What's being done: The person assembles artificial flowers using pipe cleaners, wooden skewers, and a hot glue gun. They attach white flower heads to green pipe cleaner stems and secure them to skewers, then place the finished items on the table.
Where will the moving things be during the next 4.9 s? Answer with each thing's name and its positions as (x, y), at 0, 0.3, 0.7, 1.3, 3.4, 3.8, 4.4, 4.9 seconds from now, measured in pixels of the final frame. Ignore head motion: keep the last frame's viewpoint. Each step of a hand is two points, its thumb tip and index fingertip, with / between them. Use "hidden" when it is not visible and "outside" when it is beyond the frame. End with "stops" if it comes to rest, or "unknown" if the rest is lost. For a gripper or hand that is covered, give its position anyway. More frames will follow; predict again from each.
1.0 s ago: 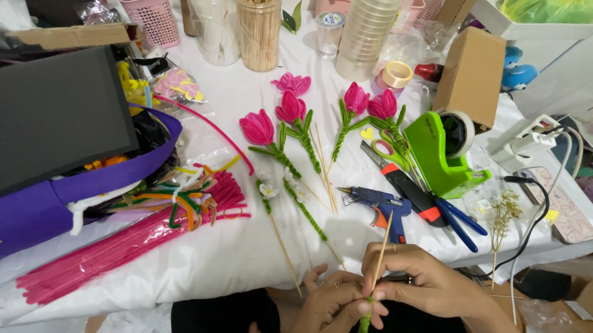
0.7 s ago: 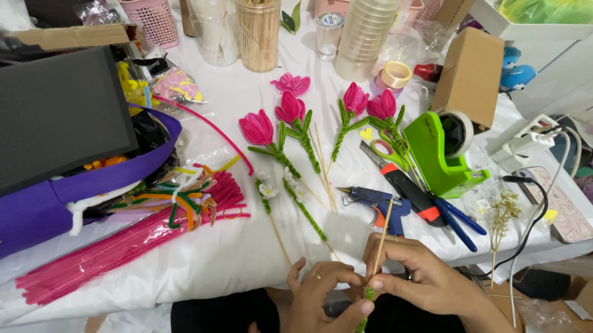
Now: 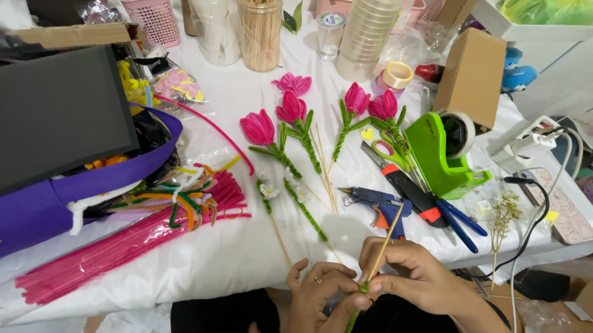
white pipe cleaner flower with green stem on a skewer: (363, 290) (372, 313) (376, 311) (355, 277) (345, 267) (338, 274) (348, 281) (389, 300)
left hand: (368, 297)/(362, 303) (368, 321)/(381, 319) (370, 321)/(382, 323) (357, 284)/(349, 289) (334, 245)/(351, 244) (328, 250)/(338, 246) (345, 267)/(343, 271) (380, 294)/(380, 293)
right hand: (370, 284)/(367, 288) (377, 302)/(375, 309) (388, 302)/(370, 304) (372, 275)/(366, 251) unknown

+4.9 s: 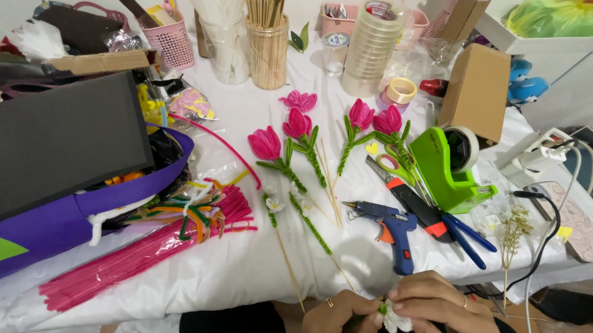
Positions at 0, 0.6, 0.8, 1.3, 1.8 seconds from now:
white pipe cleaner flower with green stem on a skewer: (387, 314) (379, 301) (373, 295) (288, 254) (321, 232)
left hand: (379, 308)/(379, 307) (373, 299)/(389, 286) (366, 306)/(371, 296) (292, 264)/(293, 251) (248, 278)/(242, 258)
right hand: (408, 320)/(392, 310) (400, 286)/(392, 270) (405, 269)/(397, 243) (344, 299)/(342, 294) (331, 265)/(333, 254)

